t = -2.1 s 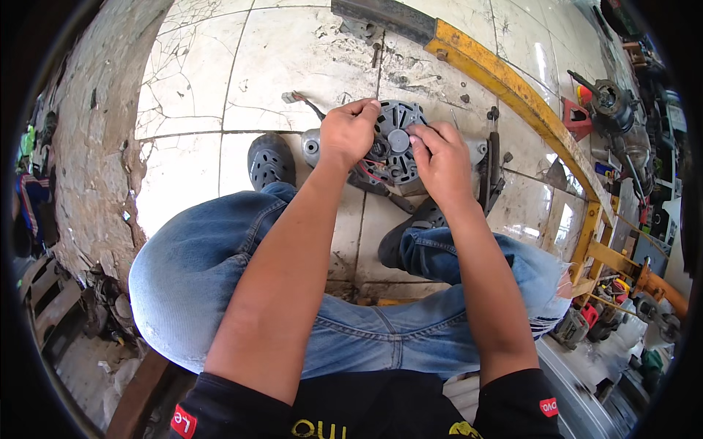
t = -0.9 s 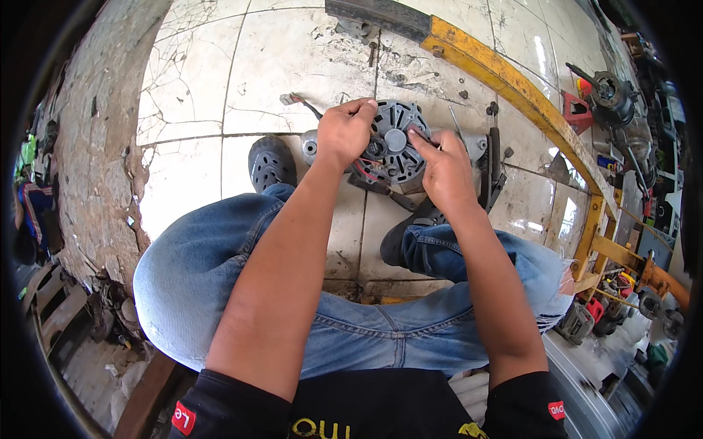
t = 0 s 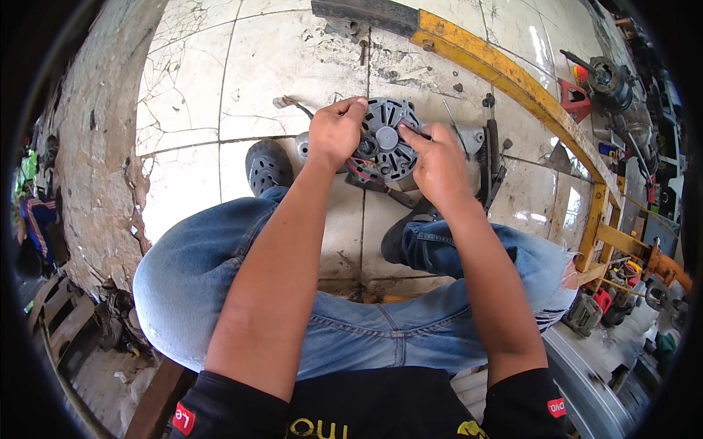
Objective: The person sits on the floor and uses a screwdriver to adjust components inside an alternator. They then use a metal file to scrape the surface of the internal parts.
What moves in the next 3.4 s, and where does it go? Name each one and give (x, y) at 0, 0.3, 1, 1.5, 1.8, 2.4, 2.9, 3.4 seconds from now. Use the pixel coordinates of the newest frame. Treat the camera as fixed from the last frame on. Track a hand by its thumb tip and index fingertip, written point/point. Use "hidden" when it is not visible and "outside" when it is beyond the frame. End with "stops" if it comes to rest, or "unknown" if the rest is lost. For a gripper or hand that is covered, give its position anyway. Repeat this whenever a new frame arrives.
grey slotted alternator housing: (387, 138) (381, 136) (371, 137) (378, 137) (379, 138) (378, 142) (377, 147) (382, 141)
dark folded sandpaper strip (file): (415, 131) (427, 133) (418, 126) (423, 135) (421, 129) (436, 133) (427, 145) (427, 145)
slim silver screwdriver-like tool: (453, 123) (453, 123) (453, 123) (453, 123) (453, 123) (453, 123) (449, 118) (493, 92)
right hand: (421, 152)/(399, 128) (431, 138)/(415, 120) (406, 140)/(400, 125) (421, 149)/(405, 137) (419, 144)/(404, 130) (434, 135)/(439, 133) (450, 132)/(456, 127) (487, 87)/(482, 89)

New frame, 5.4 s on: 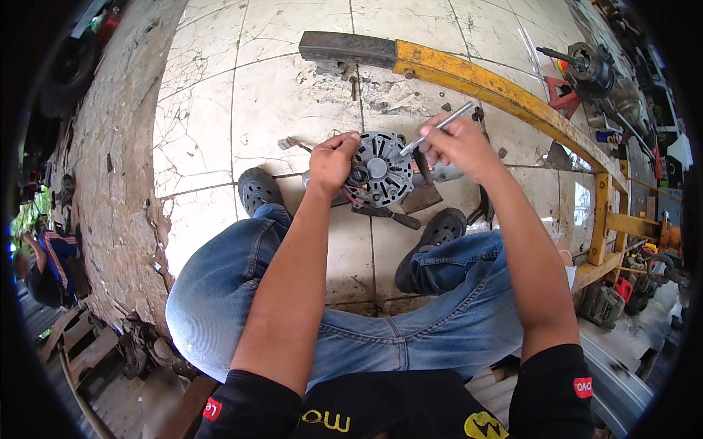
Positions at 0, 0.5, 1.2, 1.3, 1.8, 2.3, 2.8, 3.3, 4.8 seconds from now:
slim silver screwdriver-like tool: (437, 128) (448, 121) (455, 114) (467, 104) (437, 133) (445, 122) (420, 146) (432, 136) (441, 103)
right hand: (420, 129)/(415, 133) (420, 128)/(417, 124) (430, 121)/(428, 121) (437, 114)/(436, 113) (420, 142)/(420, 141) (429, 135)/(429, 134) (422, 153)/(422, 152) (430, 148)/(431, 148) (431, 111)/(433, 112)

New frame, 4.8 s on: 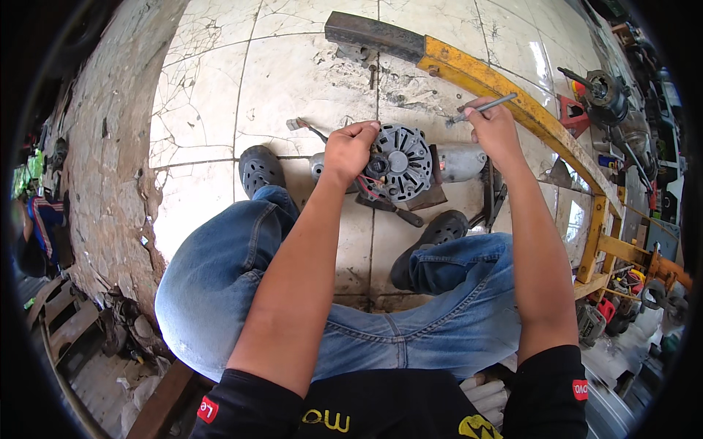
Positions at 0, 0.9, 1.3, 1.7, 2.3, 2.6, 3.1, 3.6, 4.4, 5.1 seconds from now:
slim silver screwdriver-like tool: (481, 109) (474, 111) (461, 106) (446, 111) (445, 107) (447, 113) (483, 120) (460, 130) (447, 117) (442, 124)
left hand: (374, 126)/(375, 129) (375, 124)/(377, 129) (375, 127)/(377, 130) (381, 126)/(383, 129) (384, 128)/(384, 133) (382, 127)/(385, 131) (376, 125)/(377, 128) (372, 124)/(375, 126) (388, 127)/(368, 121) (394, 134)/(375, 120)
right hand: (454, 112)/(455, 113) (448, 115)/(449, 116) (441, 114)/(443, 117) (434, 114)/(441, 117) (429, 113)/(438, 118) (433, 120)/(437, 122) (458, 126)/(454, 127) (445, 136)/(443, 134) (429, 133)/(433, 135) (422, 143)/(424, 142)

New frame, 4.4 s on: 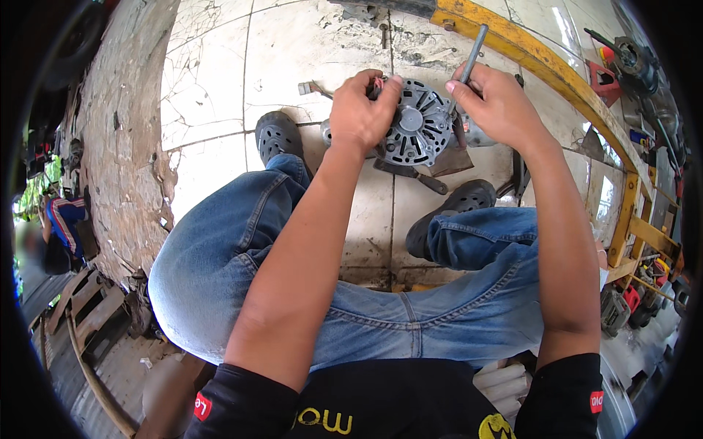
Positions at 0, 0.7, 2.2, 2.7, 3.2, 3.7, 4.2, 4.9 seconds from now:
slim silver screwdriver-like tool: (468, 69) (462, 77) (490, 133) (500, 118) (493, 122) (499, 117) (491, 124) (455, 111)
left hand: (401, 83)/(380, 78) (409, 91)/(389, 77) (403, 90)/(390, 76) (394, 96)/(375, 84) (393, 97)/(374, 85) (393, 96)/(374, 84) (394, 95)/(375, 84) (405, 89)/(390, 74)
right hand: (448, 87)/(454, 91) (441, 99)/(444, 99) (459, 141)/(454, 135) (472, 120)/(466, 124) (471, 124)/(469, 128) (472, 125)/(470, 127) (471, 138)/(472, 143) (438, 118)/(448, 131)

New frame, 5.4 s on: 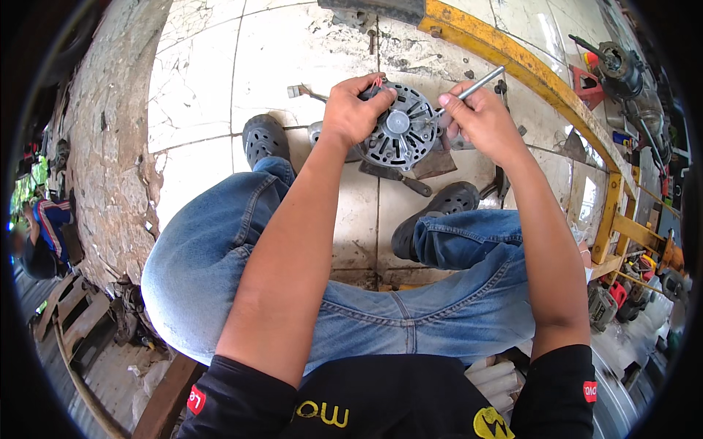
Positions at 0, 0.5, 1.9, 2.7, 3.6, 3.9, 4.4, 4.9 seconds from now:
dark folded sandpaper strip (file): (441, 123) (441, 123) (441, 123) (441, 123) (441, 123) (450, 108) (400, 141) (436, 154)
slim silver screwdriver-like tool: (468, 92) (443, 111) (444, 162) (484, 112) (473, 107) stops
left hand: (394, 94)/(379, 80) (393, 93)/(379, 80) (386, 94)/(372, 81) (384, 96)/(372, 84) (381, 98)/(367, 85) (392, 98)/(381, 84) (397, 93)/(387, 75) (371, 109)/(358, 92)
right hand: (434, 102)/(439, 115) (435, 113)/(439, 124) (449, 140)/(441, 140) (477, 122)/(485, 120) (453, 121)/(461, 115) (454, 110)/(458, 104) (441, 143)/(440, 129) (450, 154)/(453, 145)

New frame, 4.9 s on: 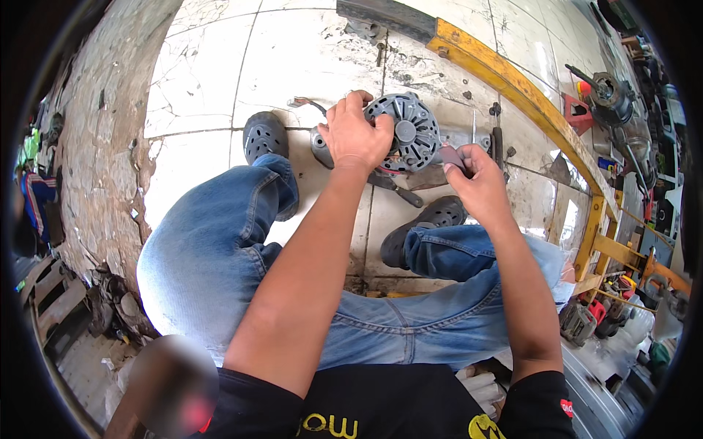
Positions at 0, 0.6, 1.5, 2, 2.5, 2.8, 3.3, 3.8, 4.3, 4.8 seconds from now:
dark folded sandpaper strip (file): (455, 159) (439, 168) (469, 142) (424, 157) (421, 167) (423, 174) (422, 166) (423, 179) (429, 181) (429, 182)
left hand: (380, 118)/(368, 101) (394, 106)/(383, 94) (394, 105)/(378, 97) (396, 104)/(379, 96) (408, 106)/(379, 99) (407, 107)/(380, 99) stops
right hand: (449, 168)/(452, 159) (436, 173)/(437, 159) (465, 151)/(460, 136) (431, 182)/(424, 146) (424, 196)/(423, 141) (423, 200)/(424, 145) (420, 198)/(426, 140) (422, 210)/(422, 150) (439, 207)/(420, 160) (441, 204)/(419, 162)

